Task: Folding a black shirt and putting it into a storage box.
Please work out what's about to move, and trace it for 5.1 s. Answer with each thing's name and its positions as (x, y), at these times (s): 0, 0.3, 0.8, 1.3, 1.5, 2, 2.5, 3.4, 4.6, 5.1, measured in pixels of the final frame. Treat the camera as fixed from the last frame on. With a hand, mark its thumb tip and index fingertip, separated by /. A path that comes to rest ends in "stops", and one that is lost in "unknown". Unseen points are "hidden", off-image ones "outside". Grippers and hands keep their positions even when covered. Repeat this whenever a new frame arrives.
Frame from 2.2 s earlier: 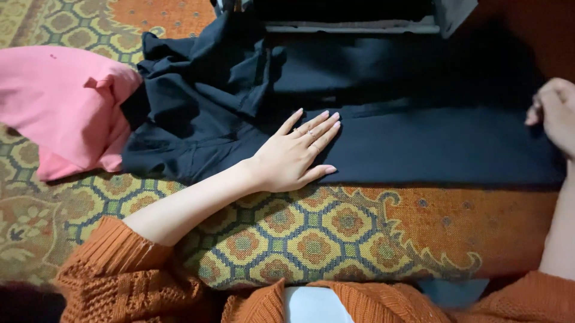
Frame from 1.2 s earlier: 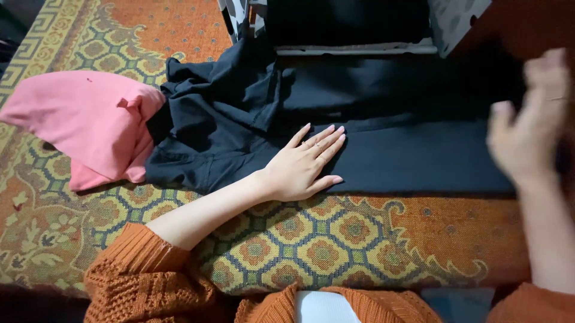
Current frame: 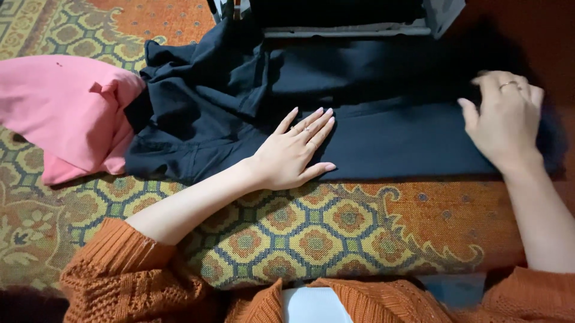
left hand: (332, 167)/(330, 119) (331, 168)/(331, 118) (330, 169)/(347, 138) (330, 170)/(344, 127) (329, 172)/(351, 145) (329, 170)/(337, 129) (332, 173)/(335, 125) (285, 108)/(286, 92) (146, 26)/(135, 16) (185, 54)/(156, 23)
right hand: (462, 103)/(475, 91) (387, 148)/(377, 124) (379, 160)/(368, 119) (380, 160)/(369, 119) (380, 159)/(369, 119) (381, 159)/(371, 119) (414, 165)/(400, 112) (495, 96)/(500, 100) (289, 70)/(292, 58) unknown

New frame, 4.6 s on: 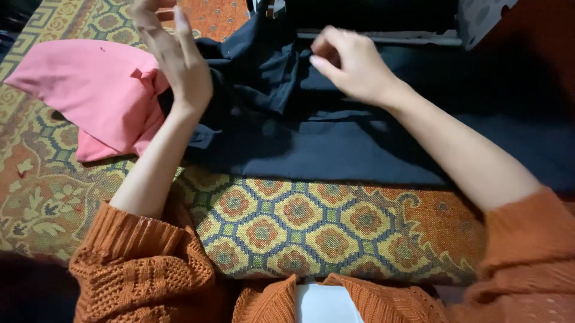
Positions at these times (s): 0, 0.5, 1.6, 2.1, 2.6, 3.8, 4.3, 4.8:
left hand: (181, 13)/(171, 3) (214, 43)/(190, 11) (247, 82)/(250, 62) (221, 80)/(212, 61) (208, 129)/(211, 117) (206, 140)/(202, 125) (301, 144)/(307, 105) (291, 153)/(278, 92)

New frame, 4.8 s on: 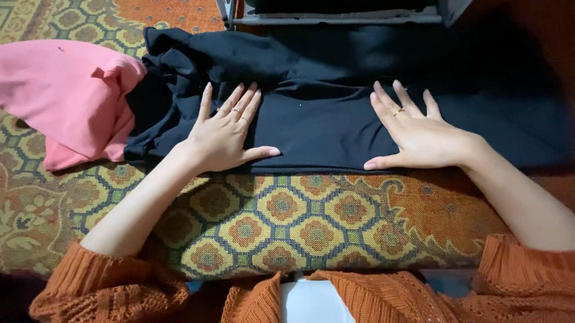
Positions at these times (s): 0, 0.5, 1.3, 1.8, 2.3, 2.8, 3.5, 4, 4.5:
left hand: (274, 153)/(255, 89) (296, 107)/(298, 99) (287, 91)/(283, 90) (145, 20)/outside (322, 140)/(332, 105) (302, 144)/(305, 96) (173, 149)/(177, 114) (232, 127)/(233, 119) (221, 147)/(226, 138)

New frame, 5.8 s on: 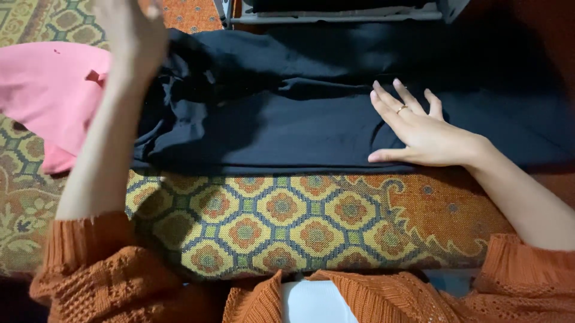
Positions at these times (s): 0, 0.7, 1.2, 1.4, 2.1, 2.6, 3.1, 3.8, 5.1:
black button-up shirt: (341, 93) (341, 93) (341, 93) (341, 93) (349, 103) (340, 173) (337, 184) (342, 165) (339, 155)
right hand: (373, 160)/(375, 91) (392, 143)/(381, 91) (417, 125)/(422, 75) (353, 189)/(341, 134) (473, 162)/(423, 124) (513, 251)/(428, 218) (452, 171)/(445, 127) (425, 55)/(433, 41) (404, 68)/(416, 41)

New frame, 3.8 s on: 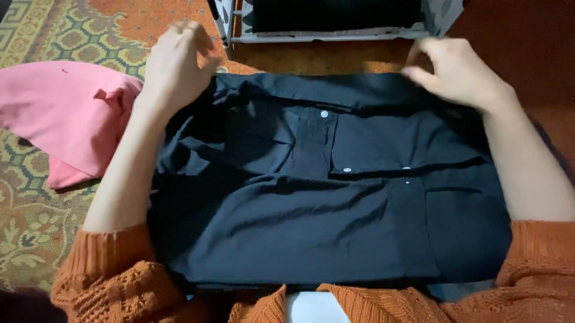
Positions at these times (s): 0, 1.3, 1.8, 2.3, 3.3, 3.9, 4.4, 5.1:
black button-up shirt: (332, 179) (331, 168) (329, 161) (329, 165) (328, 181) (324, 182) (326, 180) (328, 173)
left hand: (217, 66)/(205, 49) (197, 87)/(190, 60) (158, 32)/(149, 27) (200, 63)/(186, 43) (130, 79)/(151, 73) (262, 115)/(268, 84) (195, 106)/(202, 93) (181, 82)/(166, 66)
right hand: (411, 70)/(418, 57) (392, 82)/(402, 55) (448, 22)/(446, 14) (418, 54)/(432, 37) (465, 66)/(450, 60) (443, 94)/(448, 71) (470, 86)/(483, 61) (511, 44)/(533, 33)

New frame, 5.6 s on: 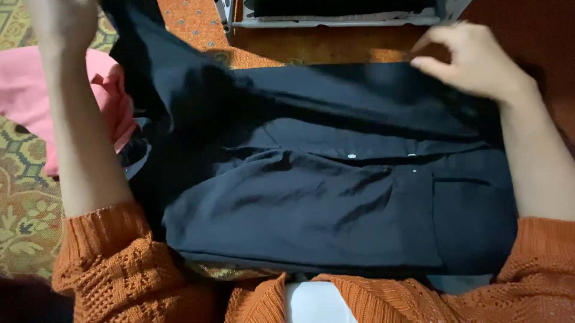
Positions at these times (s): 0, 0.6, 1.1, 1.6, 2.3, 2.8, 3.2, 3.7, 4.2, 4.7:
left hand: (100, 6)/outside outside/(122, 8) (166, 128)/(176, 75) (186, 114)/(183, 96) (202, 92)/(196, 76) (170, 75)/(183, 66) (180, 72)/(183, 64) (302, 103)/(302, 67) (310, 104)/(263, 57) (310, 111)/(267, 58)
right hand: (419, 63)/(423, 49) (421, 127)/(417, 111) (483, 131)/(478, 120) (457, 179)/(451, 154) (408, 93)/(411, 78) (468, 83)/(474, 75) (466, 68)/(471, 62) (310, 111)/(311, 68) (393, 98)/(396, 63) (484, 76)/(498, 52)

